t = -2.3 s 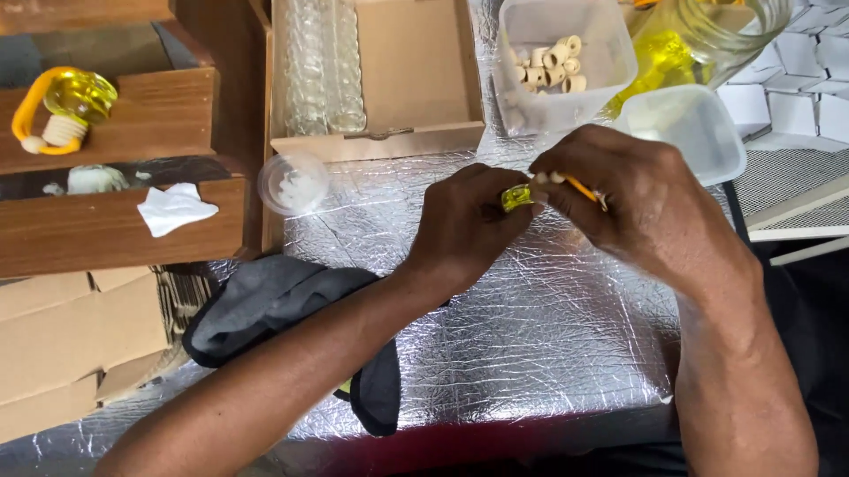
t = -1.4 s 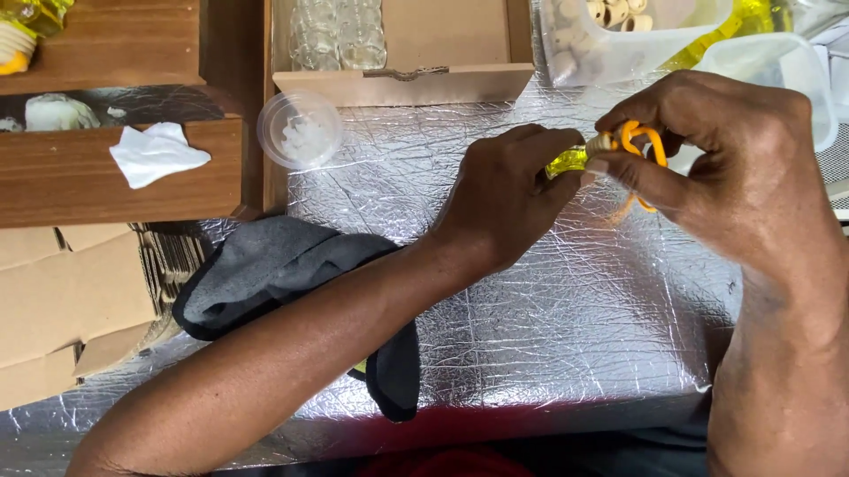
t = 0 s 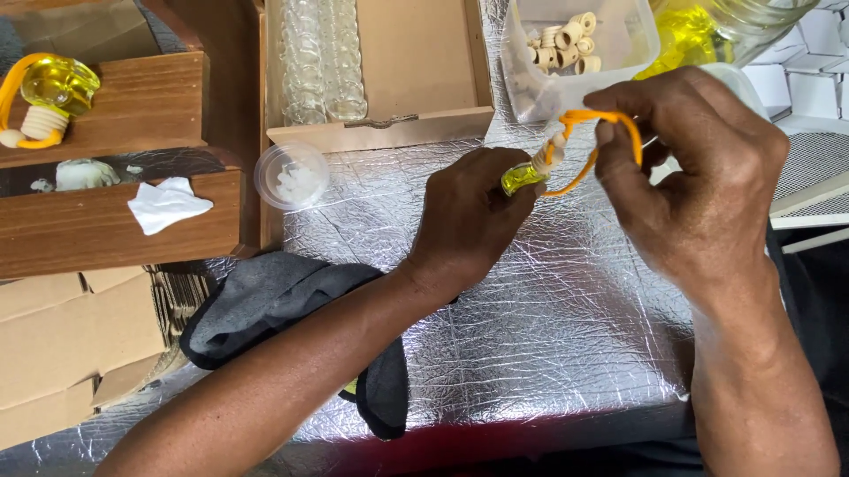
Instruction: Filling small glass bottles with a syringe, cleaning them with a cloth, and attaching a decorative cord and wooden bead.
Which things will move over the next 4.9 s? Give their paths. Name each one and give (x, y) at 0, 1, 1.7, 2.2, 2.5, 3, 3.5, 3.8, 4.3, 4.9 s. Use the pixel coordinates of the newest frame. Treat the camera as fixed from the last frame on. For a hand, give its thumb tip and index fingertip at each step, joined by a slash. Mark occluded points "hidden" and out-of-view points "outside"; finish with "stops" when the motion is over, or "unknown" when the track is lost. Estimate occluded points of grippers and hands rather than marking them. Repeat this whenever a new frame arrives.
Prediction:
small glass bottle of yellow liquid: (521, 176) (526, 179) (525, 188) (524, 189) (523, 182) (525, 181) (540, 184) (531, 171) (524, 180) (522, 182)
wooden cap with orange cord: (568, 135) (553, 168) (574, 174) (573, 174) (561, 164) (561, 151) (567, 164) (554, 148) (550, 168) (562, 165)
left hand: (541, 184)/(536, 164) (532, 187)/(542, 157) (537, 193)/(539, 169) (536, 197)/(538, 171) (529, 195)/(532, 164) (542, 189)/(545, 129) (553, 199)/(556, 145) (544, 181)/(545, 134) (541, 189)/(543, 150) (545, 186)/(538, 167)
right hand: (614, 114)/(593, 105) (568, 170)/(541, 154) (541, 184)/(583, 166) (543, 187)/(583, 176) (540, 198)/(547, 132) (574, 157)/(569, 117) (590, 134)/(567, 128) (589, 151)/(581, 165) (564, 168)/(539, 141) (560, 183)/(546, 137)

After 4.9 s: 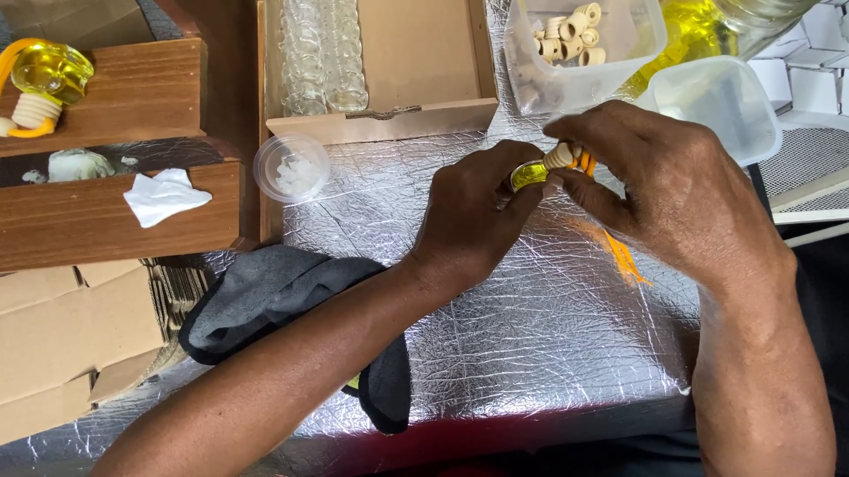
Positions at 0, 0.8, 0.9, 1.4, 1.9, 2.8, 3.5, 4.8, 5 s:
small glass bottle of yellow liquid: (528, 175) (525, 174) (527, 178) (531, 177) (526, 162) (500, 141) (521, 173) (496, 160) (494, 163)
wooden cap with orange cord: (569, 158) (568, 164) (574, 165) (573, 162) (559, 139) (533, 124) (565, 160) (543, 133) (545, 132)
left hand: (551, 180)/(544, 160) (544, 178)/(541, 164) (551, 181)/(544, 163) (549, 184)/(544, 169) (536, 169)/(537, 138) (515, 149)/(508, 101) (535, 179)/(542, 149) (515, 167)/(514, 142) (511, 170)/(508, 157)
right hand: (567, 176)/(554, 129) (569, 173)/(568, 158) (561, 174)/(589, 174) (560, 175)/(566, 164) (566, 150)/(570, 118) (586, 166)/(586, 180) (549, 166)/(558, 147) (606, 95)/(636, 120) (722, 36)/(719, 69)

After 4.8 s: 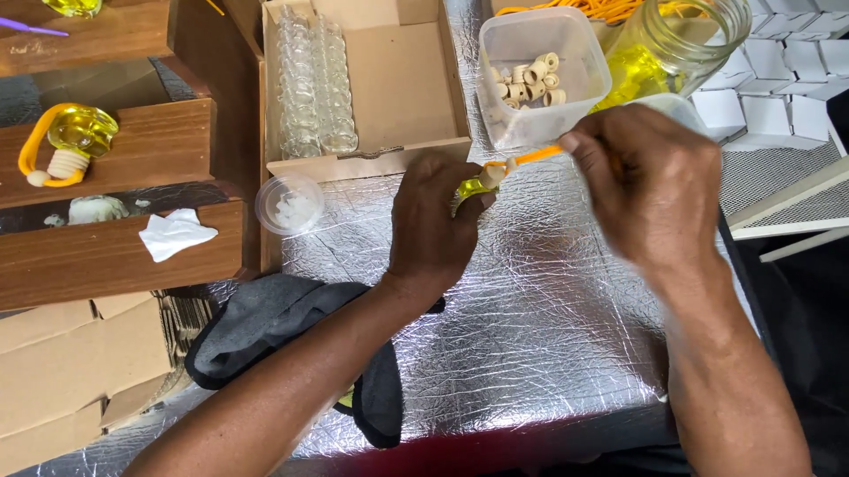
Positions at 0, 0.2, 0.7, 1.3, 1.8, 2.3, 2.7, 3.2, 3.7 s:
small glass bottle of yellow liquid: (471, 189) (470, 192) (474, 195) (473, 217) (492, 215) (483, 215) (474, 203) (461, 186) (462, 182)
wooden cap with orange cord: (507, 166) (507, 164) (497, 181) (514, 186) (519, 188) (506, 199) (505, 202) (481, 171) (480, 159)
left hand: (489, 195)/(486, 173) (486, 198)/(481, 187) (489, 205)/(487, 182) (506, 193)/(514, 170) (516, 217)/(517, 167) (491, 220)/(502, 195) (489, 217)/(493, 204) (483, 190)/(471, 168) (468, 205)/(450, 170)
right hand: (556, 132)/(585, 151) (639, 84)/(644, 109) (509, 177)/(509, 144) (520, 172)/(518, 175) (516, 176)/(523, 170) (499, 206)/(519, 194) (499, 210)/(516, 207) (529, 174)/(521, 175) (537, 155)/(532, 132)

